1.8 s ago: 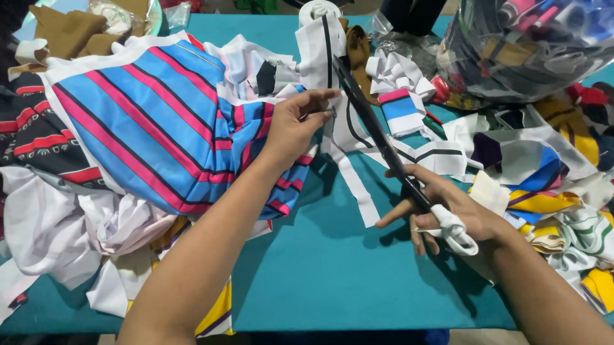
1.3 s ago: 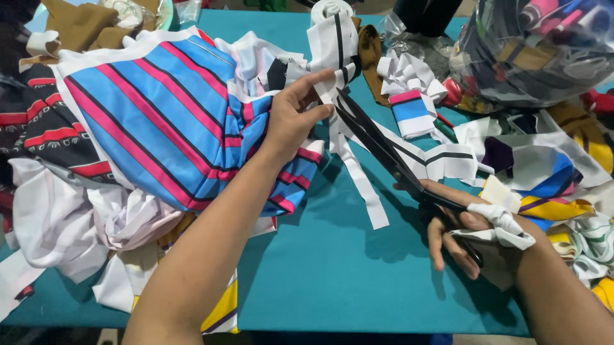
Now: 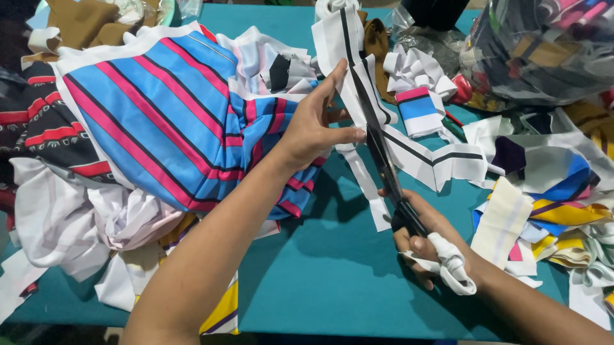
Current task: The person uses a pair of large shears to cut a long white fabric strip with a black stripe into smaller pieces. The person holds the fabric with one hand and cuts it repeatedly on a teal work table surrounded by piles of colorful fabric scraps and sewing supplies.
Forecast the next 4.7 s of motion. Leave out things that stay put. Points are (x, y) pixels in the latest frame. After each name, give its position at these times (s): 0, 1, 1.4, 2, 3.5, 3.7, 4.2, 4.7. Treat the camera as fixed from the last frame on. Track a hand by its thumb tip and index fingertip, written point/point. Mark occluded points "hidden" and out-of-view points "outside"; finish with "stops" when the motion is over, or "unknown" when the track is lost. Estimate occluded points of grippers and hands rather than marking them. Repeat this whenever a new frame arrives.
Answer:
large black shears with cloth-wrapped handle: (391, 187) (390, 184) (394, 181) (416, 127) (440, 115) (459, 116) (462, 115) (444, 120)
white fabric strip with black stripe: (376, 125) (376, 125) (358, 116) (374, 132) (380, 121) (381, 126) stops
left hand: (362, 134)/(344, 63) (363, 135)/(345, 60) (318, 80)/(335, 61) (364, 144)/(378, 105) (423, 243)/(427, 243) (371, 172)/(396, 177) outside/(183, 5) (390, 217)/(405, 179)
right hand: (411, 240)/(382, 191) (396, 239)/(380, 194) (403, 240)/(397, 184) (415, 181)/(439, 131) (425, 164)/(460, 112) (436, 168)/(477, 120) (435, 170)/(475, 119) (428, 177)/(460, 125)

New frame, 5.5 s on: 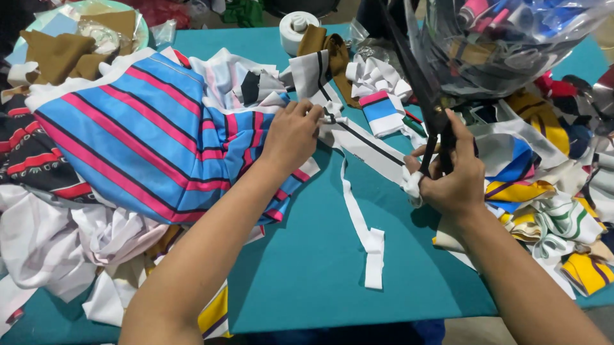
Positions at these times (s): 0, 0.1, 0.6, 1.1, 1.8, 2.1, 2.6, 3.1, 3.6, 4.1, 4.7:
large black shears with cloth-wrapped handle: (432, 107) (415, 116) (402, 121) (399, 125) (414, 122) (420, 118) (392, 168) (397, 178) (380, 177) (373, 176) (365, 178)
white fabric strip with black stripe: (345, 132) (337, 123) (338, 117) (343, 121) (344, 133) (348, 129) (337, 129) (335, 130) (333, 130) (339, 131) (346, 132)
left hand: (318, 126)/(319, 116) (313, 116)/(314, 107) (329, 118)/(320, 120) (352, 134)/(345, 117) (347, 131)/(346, 134) (337, 124)/(337, 105) (310, 106)/(315, 94) (310, 109)/(309, 83) (309, 106)/(308, 83) (321, 125)/(314, 78) (326, 129)/(319, 78)
right hand: (410, 160)/(450, 113) (395, 166)/(429, 115) (396, 172)/(413, 123) (395, 178)/(409, 126) (396, 166)/(426, 118) (397, 167)/(428, 119) (445, 191)/(398, 163) (463, 188)/(404, 176) (439, 198)/(386, 174) (420, 204)/(375, 175) (396, 217)/(361, 188)

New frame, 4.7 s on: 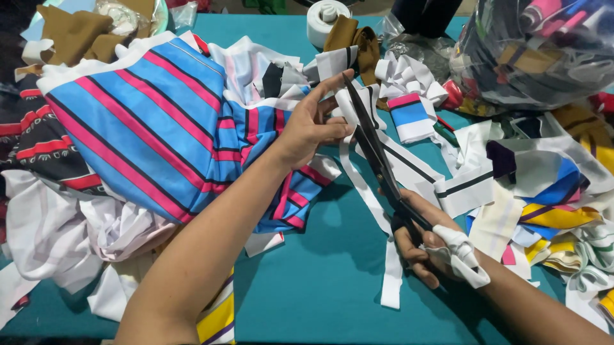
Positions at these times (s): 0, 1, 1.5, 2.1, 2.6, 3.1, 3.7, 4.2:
white fabric strip with black stripe: (374, 134) (379, 142) (381, 142) (368, 134) (363, 130) (362, 130) (361, 131) (365, 134)
left hand: (352, 130)/(348, 73) (372, 135)/(354, 76) (368, 127)/(356, 79) (319, 79)/(353, 94) (326, 90)/(319, 62) (328, 91)/(304, 51) (336, 100)/(310, 52) (342, 111)/(317, 56)
right hand: (425, 234)/(384, 196) (429, 237)/(388, 189) (415, 228)/(384, 186) (409, 223)/(391, 196) (420, 230)/(399, 189) (435, 220)/(401, 186) (444, 221)/(404, 183) (421, 197)/(419, 193)

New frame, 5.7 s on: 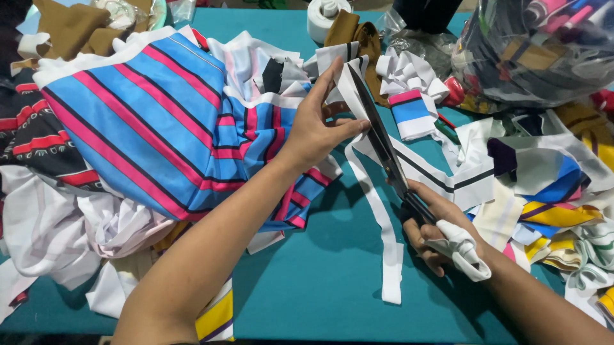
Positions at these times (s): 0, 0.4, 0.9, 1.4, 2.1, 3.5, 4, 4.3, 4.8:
large black shears with cloth-wrapped handle: (396, 177) (395, 177) (394, 176) (394, 174) (476, 136) (510, 102) (503, 104) (507, 104) (506, 122)
white fabric strip with black stripe: (374, 136) (372, 136) (373, 137) (376, 135) (359, 132) (377, 138) (377, 152) (380, 150) (375, 134)
left hand: (366, 121)/(339, 58) (364, 123)/(338, 59) (366, 124)/(338, 58) (364, 122)/(339, 58) (334, 102)/(326, 57) (378, 146)/(375, 144) (404, 247)/(394, 243) (391, 168)/(364, 151) (356, 117)/(356, 105)
right hand: (419, 229)/(395, 180) (419, 228)/(393, 183) (416, 227)/(394, 181) (410, 227)/(394, 178) (451, 201)/(488, 133) (475, 162)/(522, 112) (471, 162)/(514, 109) (474, 162)/(518, 109) (457, 166)/(513, 117)

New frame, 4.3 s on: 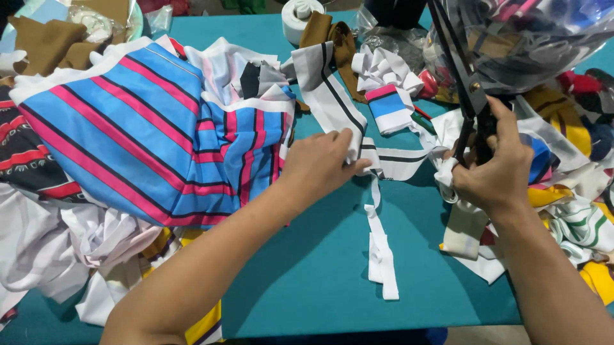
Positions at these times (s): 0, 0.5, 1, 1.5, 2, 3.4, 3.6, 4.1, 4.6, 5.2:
large black shears with cloth-wrapped handle: (474, 94) (472, 111) (391, 124) (433, 112) (405, 160) (373, 171) (373, 171) (374, 172) (372, 173) (409, 165)
white fabric strip with black stripe: (359, 146) (352, 130) (355, 132) (359, 132) (347, 121) (350, 129) (352, 129) (355, 132) (355, 133) (345, 123)
left hand: (371, 163)/(344, 148) (332, 115)/(332, 104) (347, 135)/(356, 133) (339, 130)/(357, 120) (328, 115)/(327, 85) (334, 124)/(313, 70) (338, 124)/(315, 67) (342, 127)/(311, 68) (342, 129)/(314, 68) (299, 88)/(310, 71)
right hand: (448, 151)/(484, 98) (431, 156)/(477, 106) (393, 177)/(408, 121) (404, 164)/(449, 104) (459, 199)/(412, 163) (403, 218)/(371, 180) (404, 219)/(373, 179) (394, 217)/(373, 178) (383, 221)/(370, 182) (426, 218)/(413, 160)

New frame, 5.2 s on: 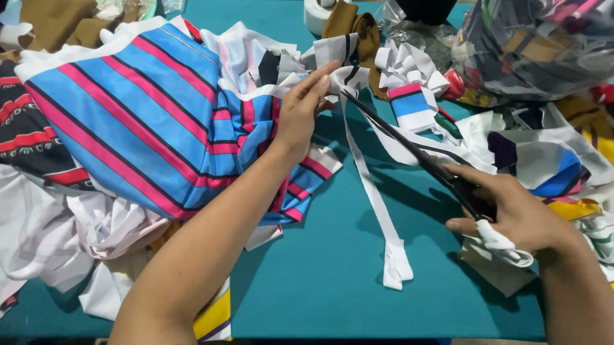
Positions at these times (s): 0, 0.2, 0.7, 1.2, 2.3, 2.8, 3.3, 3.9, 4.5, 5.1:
large black shears with cloth-wrapped handle: (434, 168) (448, 144) (444, 120) (523, 108) (411, 178) (400, 179) (394, 176) (393, 177) (396, 177) (399, 179)
white fabric strip with black stripe: (369, 120) (358, 125) (359, 127) (367, 116) (369, 123) (374, 125) (381, 127) stops
left hand: (325, 80)/(337, 62) (330, 90)/(332, 60) (337, 98)/(357, 81) (341, 101)/(362, 88) (334, 104)/(338, 55) (344, 109)/(339, 51) (359, 118)/(347, 52) (361, 122)/(344, 53) (343, 113)/(350, 55) (356, 120)/(357, 53)
right hand: (449, 224)/(437, 162) (452, 208)/(457, 143) (437, 178)/(462, 119) (469, 147)/(524, 107) (455, 222)/(416, 181) (436, 228)/(396, 183) (420, 231)/(389, 185) (404, 228)/(390, 189) (408, 227)/(392, 187) (414, 236)/(389, 193)

